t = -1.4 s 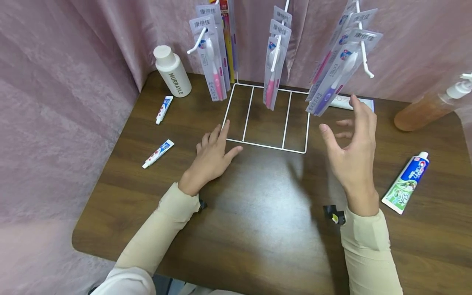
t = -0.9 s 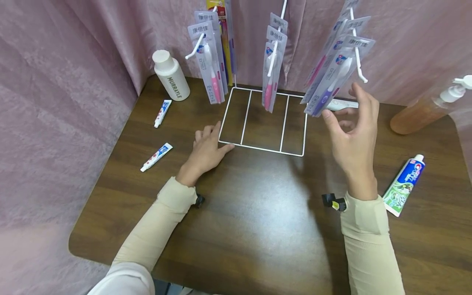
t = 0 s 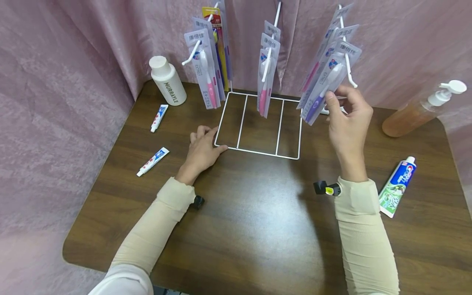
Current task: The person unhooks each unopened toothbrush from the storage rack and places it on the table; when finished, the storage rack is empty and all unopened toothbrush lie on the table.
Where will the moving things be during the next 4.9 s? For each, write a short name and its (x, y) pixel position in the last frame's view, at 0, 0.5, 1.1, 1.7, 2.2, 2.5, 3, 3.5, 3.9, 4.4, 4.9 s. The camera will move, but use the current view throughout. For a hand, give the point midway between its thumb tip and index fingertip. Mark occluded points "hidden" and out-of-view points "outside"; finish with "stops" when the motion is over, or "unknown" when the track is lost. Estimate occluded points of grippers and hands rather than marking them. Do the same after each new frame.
packaged purple toothbrush: (329, 85) (335, 85) (323, 128) (311, 152) stops
packaged purple toothbrush: (318, 76) (318, 76) (318, 76) (318, 76) (318, 76) (318, 76) (318, 76) (324, 68) (324, 70) (335, 72) (353, 89)
right hand: (325, 91) (333, 92) (325, 122) (313, 143) (313, 146) (313, 146) (322, 100) (322, 71) (323, 76) (333, 77) (350, 92)

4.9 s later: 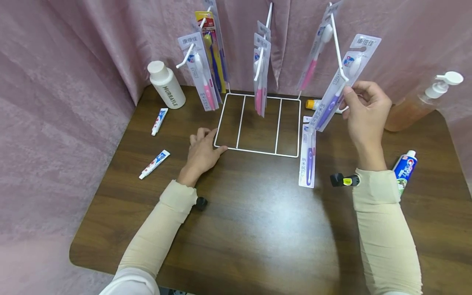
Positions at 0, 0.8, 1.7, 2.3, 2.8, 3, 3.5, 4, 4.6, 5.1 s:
packaged purple toothbrush: (344, 84) (324, 149) (321, 155) (321, 156) (317, 160) stops
packaged pink toothbrush: (318, 49) (318, 49) (318, 49) (318, 49) (318, 49) (318, 49) (312, 50) (319, 51) (342, 93) (341, 146)
right hand: (344, 89) (327, 139) (325, 146) (325, 146) (323, 89) (319, 66) (312, 59) (318, 62) (344, 95) (343, 135)

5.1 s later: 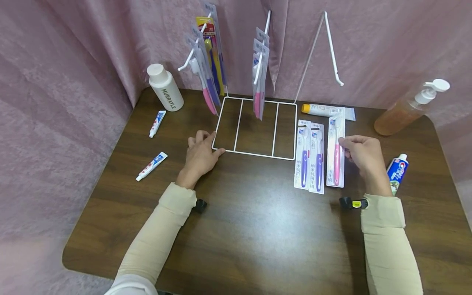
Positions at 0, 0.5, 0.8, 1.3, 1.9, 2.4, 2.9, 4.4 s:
packaged pink toothbrush: (336, 148) (331, 159) (331, 160) (331, 160) (331, 160) (332, 159) (335, 157) (335, 157)
packaged pink toothbrush: (260, 80) (260, 80) (260, 80) (260, 80) (260, 80) (260, 80) (260, 81) (304, 112)
right hand: (337, 139) (332, 151) (334, 151) (335, 152) (335, 152) (295, 118) (257, 93) (302, 119)

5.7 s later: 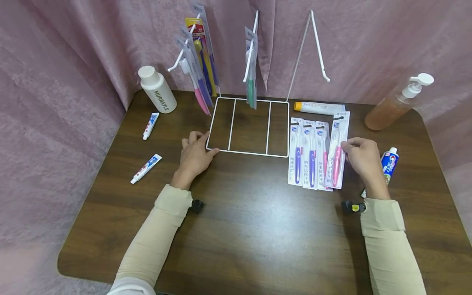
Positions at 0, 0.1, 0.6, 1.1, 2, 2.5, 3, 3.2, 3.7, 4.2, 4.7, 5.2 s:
packaged pink toothbrush: (338, 151) (336, 153) (339, 157) (336, 157) stops
packaged green toothbrush: (251, 70) (251, 70) (251, 70) (251, 70) (251, 70) (253, 72) (262, 75) (268, 86) (302, 119) (342, 141) (349, 154) (347, 156)
right hand: (341, 142) (340, 143) (342, 148) (338, 149) (256, 81) (251, 75) (261, 78) (268, 88) (304, 113) (345, 129) (353, 141) (350, 145)

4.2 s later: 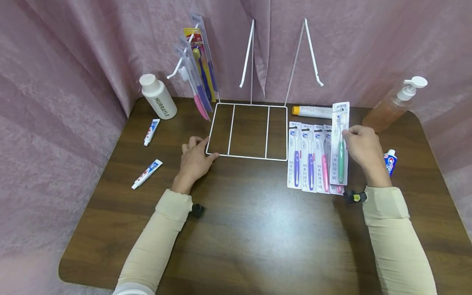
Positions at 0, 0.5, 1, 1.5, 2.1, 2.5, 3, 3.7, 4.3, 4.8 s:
packaged green toothbrush: (340, 143) (347, 156) (346, 159) (346, 160) stops
left hand: (211, 144) (211, 145) (211, 145) (211, 144) (211, 144) (210, 145) (207, 142) (197, 98) (197, 103) (198, 106)
right hand: (342, 131) (351, 144) (348, 148) (349, 149) (294, 146) (276, 153) stops

